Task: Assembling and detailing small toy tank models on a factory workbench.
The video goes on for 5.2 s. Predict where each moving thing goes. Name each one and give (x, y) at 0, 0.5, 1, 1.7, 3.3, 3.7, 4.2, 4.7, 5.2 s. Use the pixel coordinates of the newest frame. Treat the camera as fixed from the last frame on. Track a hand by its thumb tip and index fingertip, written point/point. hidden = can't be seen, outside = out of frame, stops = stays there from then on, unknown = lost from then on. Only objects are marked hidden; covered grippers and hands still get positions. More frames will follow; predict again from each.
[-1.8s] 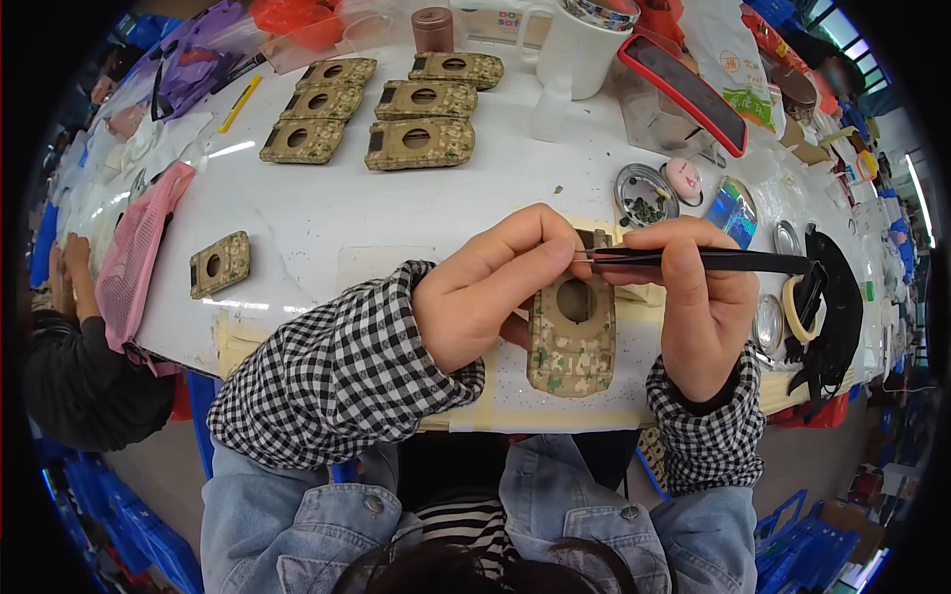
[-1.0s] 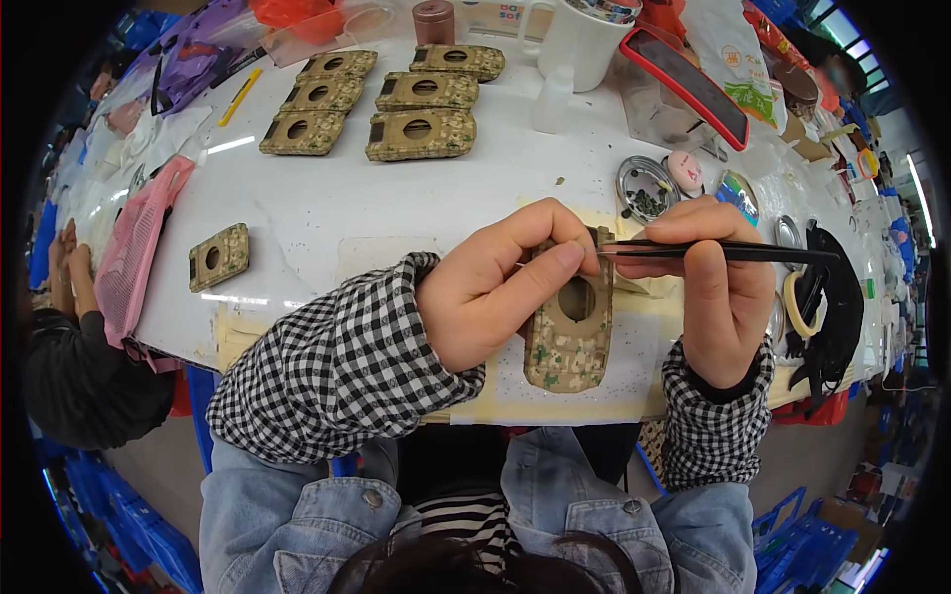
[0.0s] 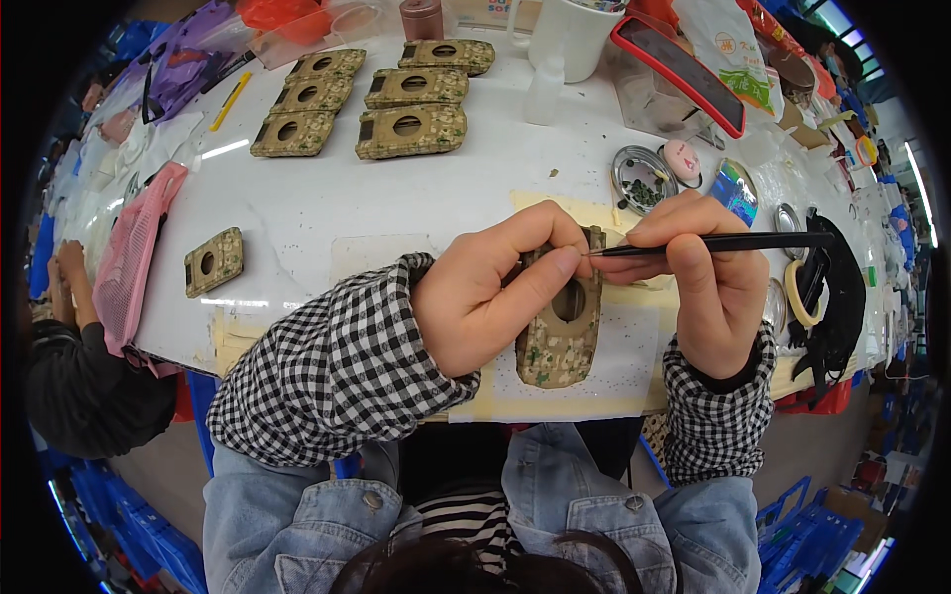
camouflage toy tank hull: (562, 307) (561, 306) (560, 305) (560, 299) (552, 262) stops
black tweezers: (713, 242) (713, 239) (710, 240) (725, 247) hidden (675, 296) stops
left hand: (568, 263)/(577, 275) (569, 258)/(575, 267) (569, 261)/(572, 269) (559, 247)/(575, 256) (540, 221)/(559, 208) stops
right hand: (681, 236)/(642, 234) (691, 233)/(639, 228) (682, 231)/(638, 234) (708, 237)/(661, 232) unknown

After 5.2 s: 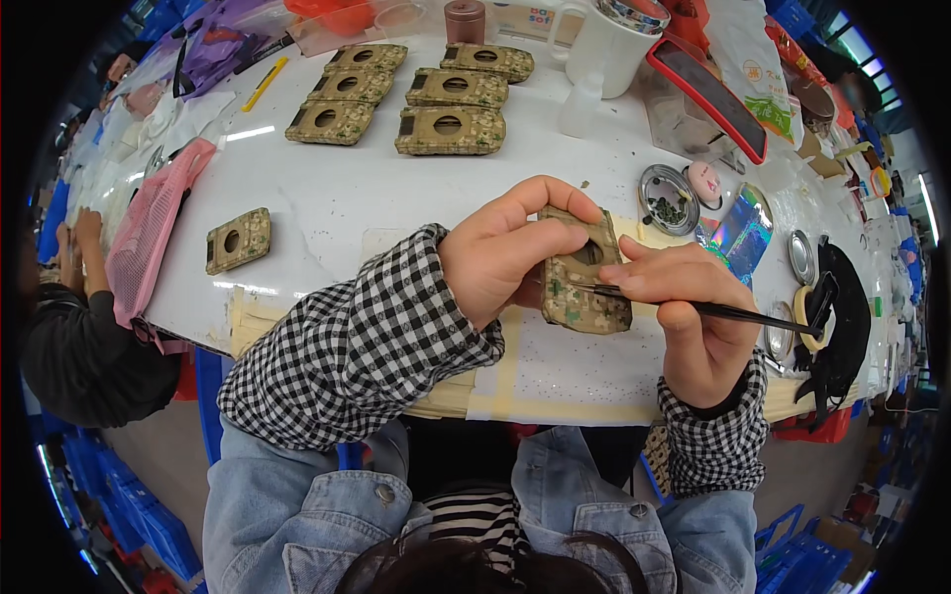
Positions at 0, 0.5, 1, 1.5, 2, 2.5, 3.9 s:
black tweezers: (698, 306) (701, 306) (699, 310) (698, 311) (693, 317) hidden (687, 332)

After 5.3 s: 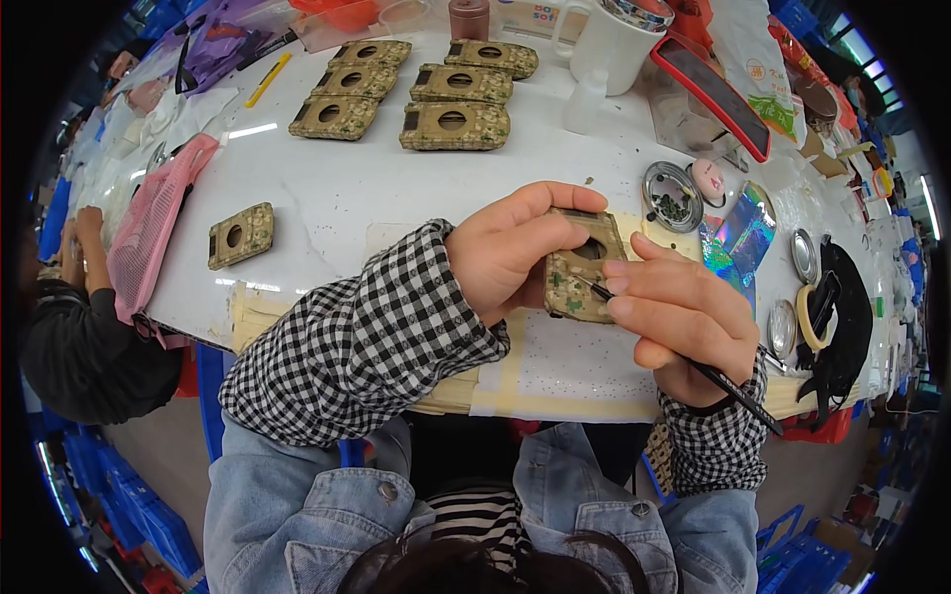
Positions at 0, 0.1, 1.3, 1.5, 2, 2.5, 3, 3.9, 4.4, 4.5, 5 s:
camouflage toy tank hull: (586, 264) (586, 264) (575, 245) (576, 249) (586, 264) (586, 264) (587, 264) (576, 256) (575, 261) stops
black tweezers: (687, 358) (687, 358) (700, 305) (734, 309) (713, 295) (709, 298) (743, 305) (742, 380) (720, 372) stops
small yellow-handled glue needle: hidden hidden (667, 260) (691, 262) (658, 266) (652, 268) (697, 266) (649, 231) stops
right hand: (631, 374)/(618, 305) (634, 372)/(620, 303) (674, 275)/(693, 258) (701, 271)/(720, 261) (670, 265)/(666, 255) (661, 268)/(662, 258) (712, 262)/(702, 252) (716, 375)/(719, 352) (696, 365)/(691, 364) (698, 361)/(692, 360) (698, 355)/(692, 356)

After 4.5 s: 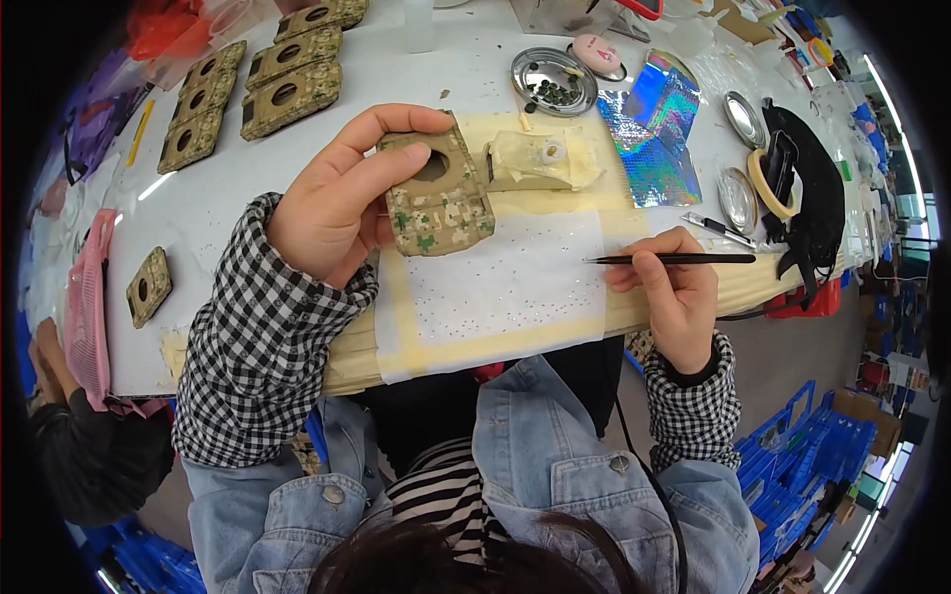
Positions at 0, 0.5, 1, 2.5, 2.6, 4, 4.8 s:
black tweezers: (670, 258) (669, 255) (670, 256) (669, 249) (669, 250) (674, 241) (676, 277)
right hand: (639, 256)/(632, 257) (637, 249)/(631, 252) (638, 250)/(632, 253) (640, 247)/(633, 248) (639, 246)/(633, 249) (648, 234)/(640, 237) (637, 265)/(641, 257)

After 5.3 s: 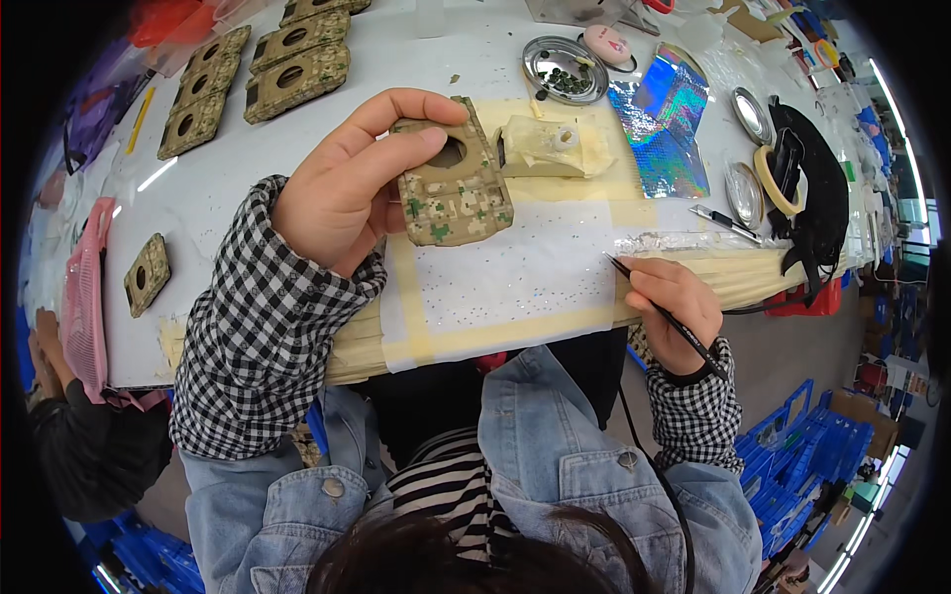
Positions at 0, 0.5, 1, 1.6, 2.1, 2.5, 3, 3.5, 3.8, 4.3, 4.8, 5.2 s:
camouflage toy tank hull: (452, 172) (452, 172) (452, 172) (454, 175) (449, 203) (461, 218) (461, 217) (451, 198) (450, 193) (449, 191) (430, 157) (433, 163)
black tweezers: (667, 316) (667, 315) (665, 314) (705, 239) (609, 42) (576, 45) (573, 48) (585, 56) (587, 61) (588, 60) (638, 91) (626, 139)
right hand: (623, 295)/(639, 274) (622, 294)/(637, 274) (621, 291)/(636, 272) (673, 230)/(665, 226) (560, 43)/(544, 75) (543, 36)/(530, 82) (540, 39)/(528, 84) (546, 47)/(529, 79) (544, 51)/(532, 76) (539, 53)/(528, 77) (592, 82)/(564, 94) (522, 161)/(521, 143)

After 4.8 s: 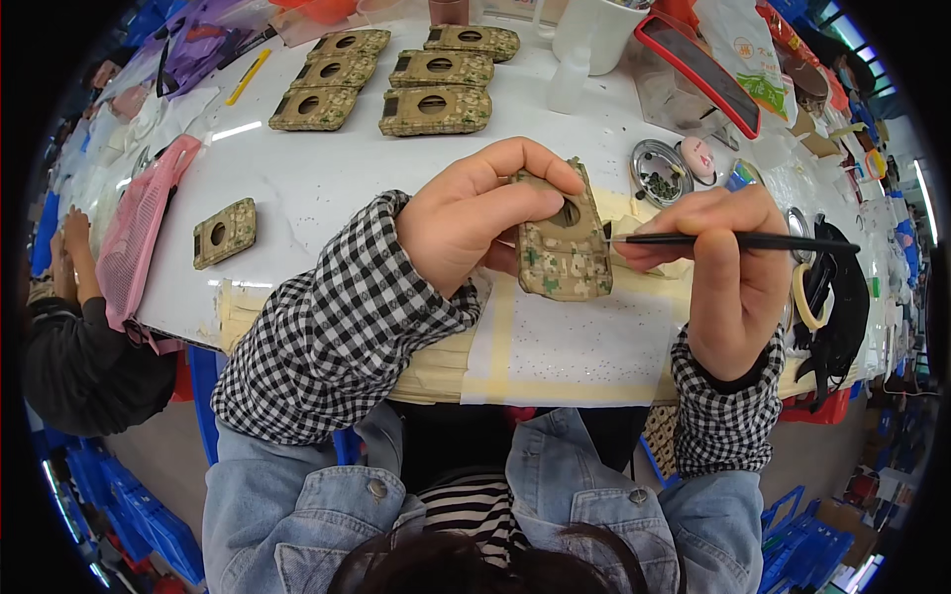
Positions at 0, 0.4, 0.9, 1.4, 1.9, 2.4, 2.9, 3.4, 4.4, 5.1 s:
black tweezers: (736, 241) (718, 269) (709, 280) (709, 284) (709, 288) (706, 286) (713, 274) (701, 298) stops
right hand: (713, 230)/(685, 225) (648, 266)/(648, 251) (624, 277)/(635, 250) unknown

